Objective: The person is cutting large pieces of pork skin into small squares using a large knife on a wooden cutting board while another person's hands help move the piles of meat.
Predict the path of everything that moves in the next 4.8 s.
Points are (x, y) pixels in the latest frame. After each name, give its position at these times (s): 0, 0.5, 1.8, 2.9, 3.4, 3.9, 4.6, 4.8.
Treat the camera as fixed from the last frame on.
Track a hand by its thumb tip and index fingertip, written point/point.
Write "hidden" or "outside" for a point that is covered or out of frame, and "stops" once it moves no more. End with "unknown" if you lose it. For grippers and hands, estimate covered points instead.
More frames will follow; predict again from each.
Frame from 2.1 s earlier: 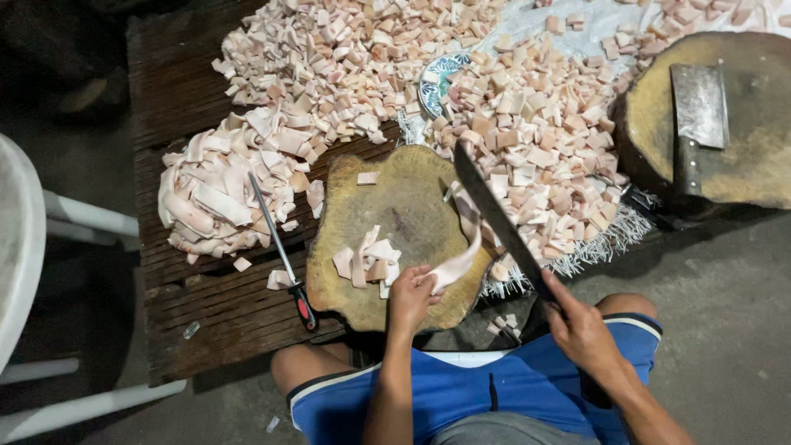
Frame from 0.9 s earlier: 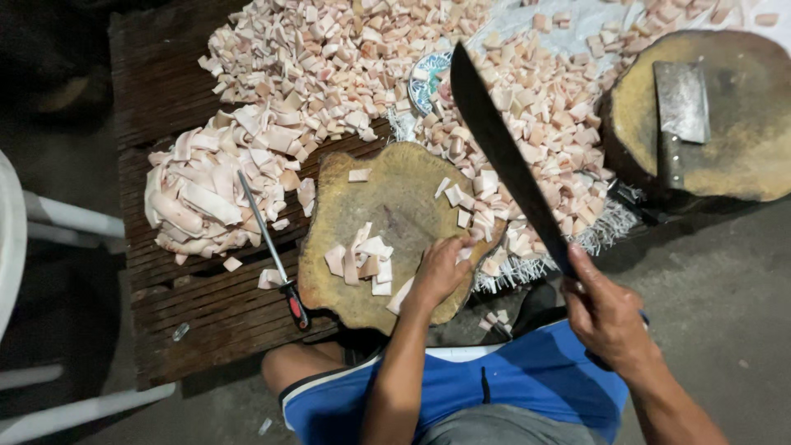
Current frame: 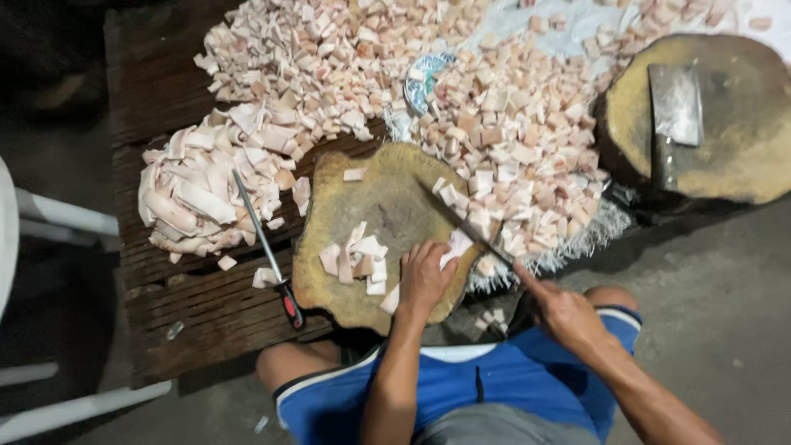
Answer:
long dark machete: (475, 235) (482, 218) (456, 245) hidden (515, 173) (499, 191) (520, 162) (442, 250)
left hand: (457, 261)/(449, 251) (446, 274)/(438, 254) (421, 297)/(406, 272) (435, 289)/(421, 270) (434, 288)/(423, 269) (438, 283)/(427, 265) (444, 282)/(428, 260) (433, 292)/(421, 276)
right hand: (541, 312)/(520, 265) (539, 314)/(535, 272) (532, 323)/(506, 274) (536, 317)/(527, 278) (556, 300)/(574, 261) (557, 306)/(559, 265) (561, 304)/(571, 261) (523, 328)/(498, 282)

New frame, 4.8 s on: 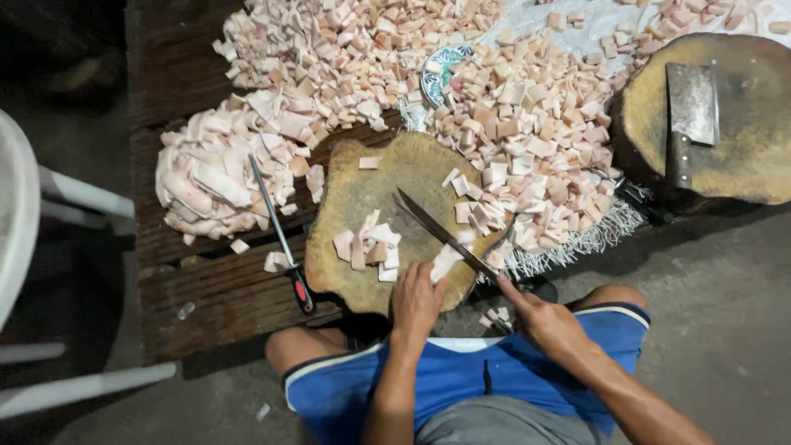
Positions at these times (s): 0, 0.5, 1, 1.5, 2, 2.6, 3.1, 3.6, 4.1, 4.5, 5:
long dark machete: (452, 241) (478, 203) (451, 257) (524, 190) (515, 187) (464, 256) (476, 190) (513, 92) (472, 168) (450, 205) (468, 213)
bunch of diced pork skin: hidden hidden hidden (473, 221) (473, 221) (473, 221) (486, 175) (500, 102) hidden hidden hidden
short pale pork skin strip: hidden hidden hidden hidden hidden hidden (369, 217) (369, 217) (369, 217) (368, 218) (378, 200)
left hand: (443, 283)/(431, 266) (448, 273)/(442, 260) (427, 290)/(428, 281) (433, 284)/(435, 276) (436, 278)/(439, 271) (427, 285)/(418, 282) (470, 228)/(443, 191) (490, 138)/(482, 107) (452, 202)/(451, 188) (375, 228)/(362, 226) (376, 220)/(372, 204)
right hand: (530, 322)/(507, 275) (544, 296)/(539, 256) (539, 334)/(510, 288) (554, 312)/(559, 292) (569, 312)/(575, 271) (540, 336)/(526, 297) (544, 250)/(528, 215) (550, 146)/(546, 116) (501, 227)/(501, 201) (476, 256)/(478, 227) (490, 270)/(495, 239)

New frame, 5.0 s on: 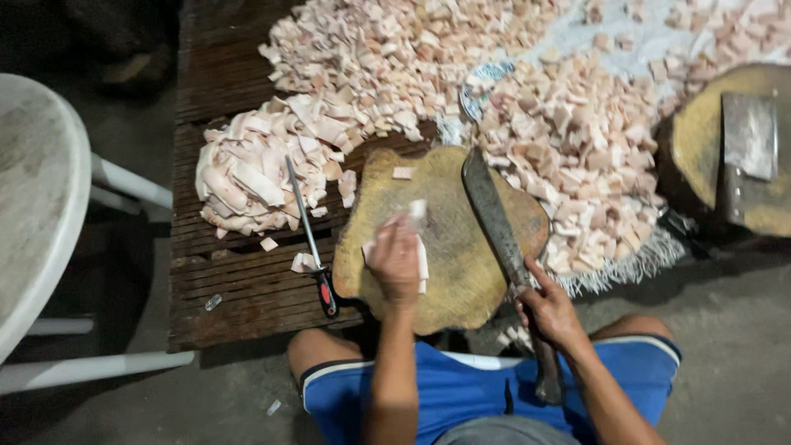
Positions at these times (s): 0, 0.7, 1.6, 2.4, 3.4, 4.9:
long dark machete: (499, 231) (565, 181) (515, 233) (496, 285) (519, 232) (532, 223)
short pale pork skin strip: (414, 215) (495, 261) (492, 263) (494, 258) hidden hidden
short white pork skin strip: hidden (417, 253) (417, 253) (417, 253) (410, 246) (494, 270)
left hand: (410, 234)/(407, 218) (488, 280)/(480, 259) (493, 274)/(482, 262) (442, 277)/(427, 261) (408, 267)/(404, 244) (479, 295)/(477, 281)
right hand: (519, 291)/(526, 259) (594, 313)/(614, 276) (573, 327)/(566, 279) (575, 377)/(556, 321) (564, 310)/(561, 270) (582, 331)/(583, 292)

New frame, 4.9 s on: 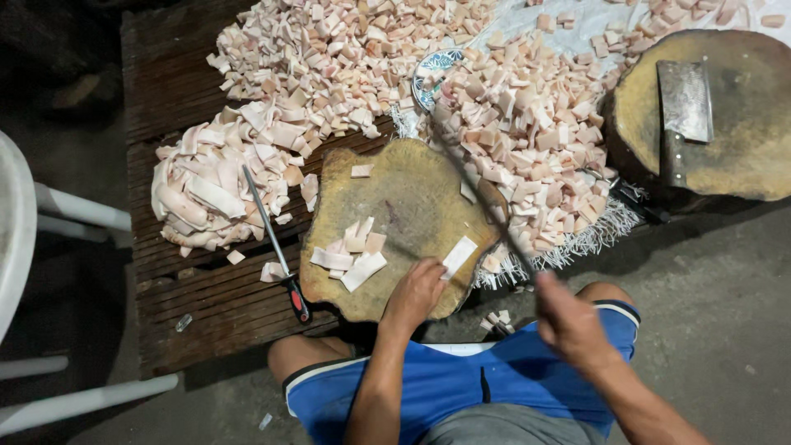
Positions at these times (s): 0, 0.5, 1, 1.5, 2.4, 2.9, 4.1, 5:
long dark machete: (487, 208) (506, 180) (487, 202) (457, 250) (481, 219) (496, 175) (458, 228) (477, 215)
wide white pork skin strip: (363, 271) (363, 271) (363, 271) (357, 268) (453, 251) (453, 257) (448, 262) hidden
tan pork skin strip: (373, 245) (373, 245) (373, 245) (373, 245) (373, 245) (373, 245) (373, 245) (398, 236)
left hand: (446, 284)/(443, 270) (447, 282)/(445, 271) (445, 283)/(441, 275) (391, 275)/(386, 259) (456, 266)/(440, 244) (444, 283)/(440, 264) (438, 286)/(434, 276) (399, 258)/(393, 251)
right hand: (545, 307)/(540, 270) (558, 303)/(565, 263) (552, 315)/(553, 275) (528, 332)/(515, 287) (532, 297)/(527, 256) (554, 302)/(560, 263) (533, 330)/(520, 288) (534, 288)/(524, 248)

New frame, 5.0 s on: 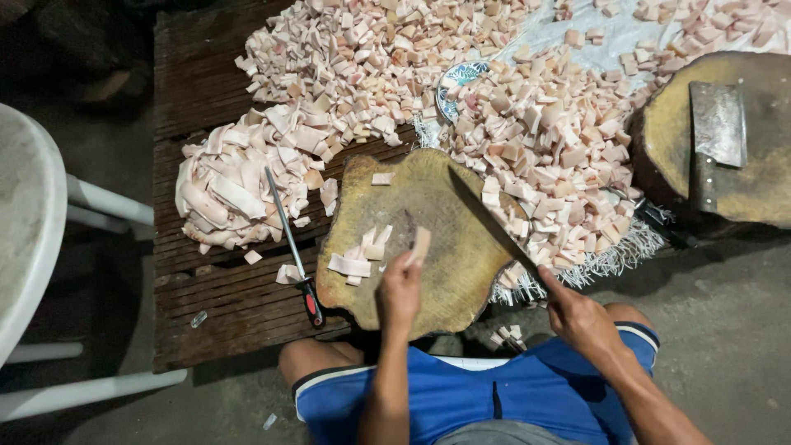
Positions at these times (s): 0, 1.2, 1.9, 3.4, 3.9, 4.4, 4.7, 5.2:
long dark machete: (497, 229) (507, 217) (468, 272) (479, 239) (524, 221) (495, 238) (519, 232) (489, 246)
tan pork skin strip: (419, 247) (476, 270) (478, 261) hidden hidden hidden hidden hidden
pale pink pork skin strip: (350, 266) (350, 266) (350, 266) (350, 266) (350, 266) (348, 262) (482, 250) (471, 266)
left hand: (416, 268)/(410, 260) (473, 293)/(465, 282) (387, 265)/(371, 247) (396, 243)/(390, 238) (408, 230)/(401, 215) (394, 245)/(391, 245) (478, 252)/(474, 241) (466, 278)/(455, 262)
right hand: (553, 306)/(544, 265) (573, 331)/(572, 287) (548, 361)/(532, 316) (519, 309)/(517, 277) (549, 299)/(555, 267) (531, 313)/(533, 278) (550, 313)/(555, 280) (538, 331)/(533, 288)

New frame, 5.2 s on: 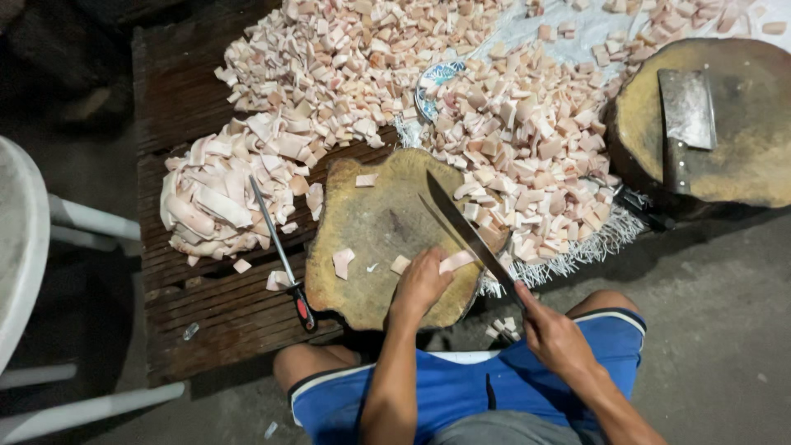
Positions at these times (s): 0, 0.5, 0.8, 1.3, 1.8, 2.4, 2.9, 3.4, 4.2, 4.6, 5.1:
long dark machete: (473, 240) (500, 249) (484, 234) (481, 229) (462, 257) (458, 273) (472, 236) (485, 227) (496, 193) (476, 216) (459, 242)
narrow pinkish pork skin strip: (402, 265) (402, 265) (402, 265) (402, 265) (402, 265) (418, 271) (429, 257) (458, 250) (453, 257) (448, 262) (441, 271)
left hand: (453, 273)/(442, 258) (455, 276)/(446, 267) (450, 267)/(450, 266) (454, 261)/(446, 259) (448, 263)/(447, 262) (404, 278)/(402, 251) (436, 255)/(431, 241) (438, 274)/(446, 265) (430, 275)/(440, 265) (433, 274)/(442, 267) (431, 277)/(436, 271)
right hand: (526, 320)/(519, 278) (542, 336)/(534, 290) (540, 316)/(532, 272) (533, 308)/(528, 267) (544, 342)/(517, 292) (535, 355)/(516, 303) (534, 309)/(521, 266) (535, 300)/(529, 259) (556, 312)/(558, 269) (546, 316)/(538, 271) (531, 332)/(518, 282)

